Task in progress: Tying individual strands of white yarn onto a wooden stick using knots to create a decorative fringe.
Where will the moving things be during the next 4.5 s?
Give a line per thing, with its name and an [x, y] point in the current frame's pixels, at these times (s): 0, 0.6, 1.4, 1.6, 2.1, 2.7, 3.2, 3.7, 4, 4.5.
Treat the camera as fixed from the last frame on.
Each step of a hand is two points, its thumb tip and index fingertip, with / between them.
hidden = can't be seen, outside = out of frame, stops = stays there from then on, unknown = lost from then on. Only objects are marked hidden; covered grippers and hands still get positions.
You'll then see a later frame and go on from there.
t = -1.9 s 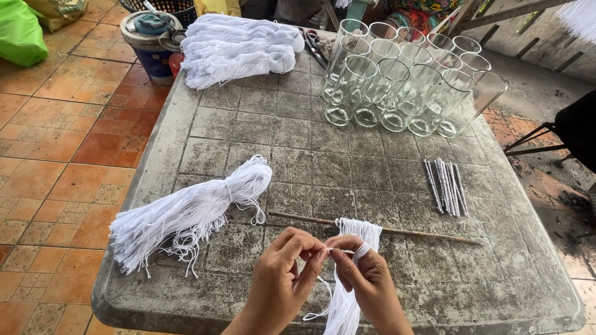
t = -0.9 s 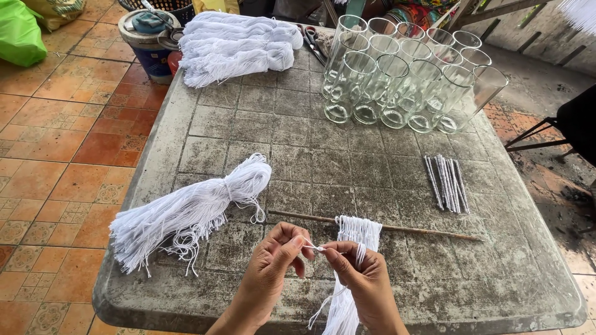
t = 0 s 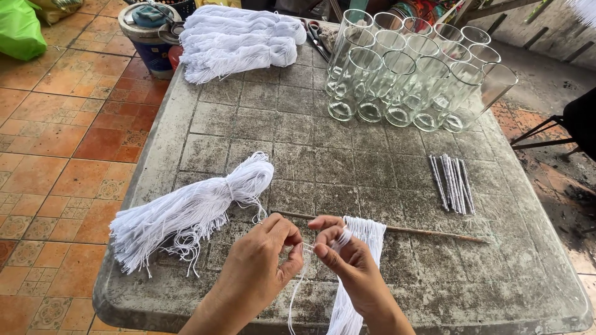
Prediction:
small bunch of knotted white strands: [343, 239] [324, 244] [296, 236] [258, 243] [246, 245] [245, 246] [288, 233] [343, 216] [333, 257] [375, 252]
white yarn strand: hidden hidden hidden [245, 206] [226, 200] [229, 203] [235, 238] [303, 243] [314, 240] [304, 240]
left hand: [300, 252]/[297, 246] [313, 260]/[309, 248] [268, 263]/[265, 275] [228, 210]/[234, 205] [206, 196]/[212, 193] [210, 196]/[218, 193] [215, 200]/[223, 192] [309, 242]/[327, 242] [285, 254]/[296, 257] [248, 253]/[250, 261]
right hand: [316, 248]/[318, 252] [332, 225]/[295, 217] [315, 190]/[306, 191] [257, 213]/[257, 208] [237, 205]/[238, 202] [230, 210]/[239, 208] [275, 288]/[293, 291] [313, 235]/[320, 234] [342, 218]/[345, 218] [370, 214]/[370, 215]

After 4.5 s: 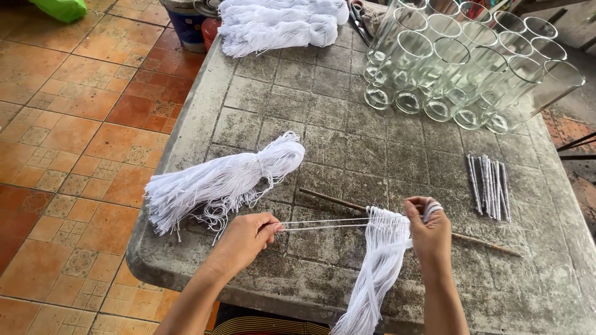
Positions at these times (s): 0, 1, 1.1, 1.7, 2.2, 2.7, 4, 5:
small bunch of knotted white strands: [406, 245] [408, 248] [408, 248] [401, 215] [343, 245] [455, 239] [433, 253] [379, 237]
white yarn strand: [335, 223] [346, 237] [338, 235] [316, 245] [315, 246] [342, 215] [307, 240] [325, 246]
left hand: [279, 229]/[280, 237] [300, 250]/[297, 249] [287, 240]/[283, 241] [261, 256]/[255, 253] [306, 253]/[309, 234] [265, 219]/[269, 217] [296, 221]/[293, 224] [330, 248]/[335, 244]
right hand: [406, 205]/[405, 206] [411, 208]/[412, 210] [412, 209]/[412, 210] [369, 223]/[376, 211] [306, 256]/[307, 251] [424, 221]/[426, 225] [509, 238]/[488, 242] [334, 252]/[324, 246]

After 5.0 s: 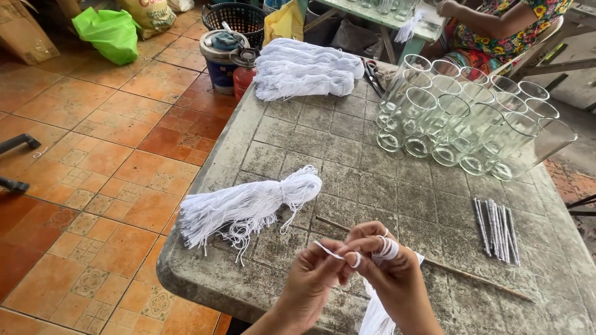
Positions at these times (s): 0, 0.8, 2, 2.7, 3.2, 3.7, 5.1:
small bunch of knotted white strands: [387, 249] [388, 246] [378, 245] [346, 278] [356, 254] [368, 259] [357, 264]
white yarn strand: [341, 257] [356, 250] [346, 249] [340, 253] [332, 254] [328, 257] hidden
left hand: [345, 261]/[349, 258] [362, 261]/[350, 253] [342, 254]/[338, 253] [334, 253]/[327, 247] [324, 250]/[321, 246] [318, 247]/[316, 244] [345, 259]/[344, 248]
right hand: [350, 260]/[341, 256] [355, 252]/[358, 245] [352, 248]/[355, 243] [361, 249]/[342, 255] [342, 254]/[331, 261] [345, 259]/[337, 262] [367, 245]/[344, 237]

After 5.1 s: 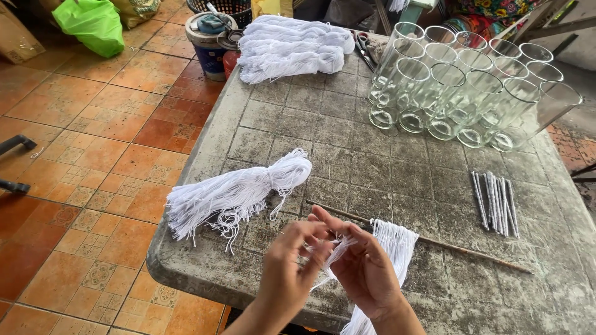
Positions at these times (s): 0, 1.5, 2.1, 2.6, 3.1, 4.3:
small bunch of knotted white strands: [339, 249] [278, 223] [302, 265] [395, 219] [414, 221] [394, 228]
white yarn strand: hidden [269, 188] [303, 215] [337, 241] [330, 235] [313, 274]
left hand: [326, 245]/[325, 233] [255, 187]/[260, 182] [269, 193]/[272, 184] [309, 241]/[324, 232] [274, 240]/[276, 242] [254, 300]/[244, 293]
right hand: [349, 229]/[326, 222] [278, 188]/[288, 195] [314, 259]/[309, 245] [369, 226]/[369, 213] [389, 224]/[393, 214] [369, 235]/[376, 225]

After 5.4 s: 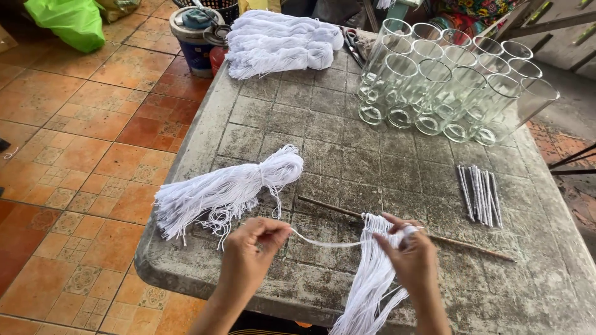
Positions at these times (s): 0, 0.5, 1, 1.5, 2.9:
small bunch of knotted white strands: [409, 233] [351, 232] [373, 245] [372, 238] [357, 240]
white yarn strand: [331, 244] [317, 245] [323, 240] [332, 243] [330, 246]
left hand: [285, 236]/[285, 234] [313, 260]/[315, 262] [326, 246]/[325, 247] [330, 250]/[323, 252] [318, 232]/[322, 242]
right hand: [375, 241]/[379, 221] [319, 242]/[315, 235] [340, 258]/[342, 253] [341, 245]/[344, 244] [339, 241]/[336, 247]

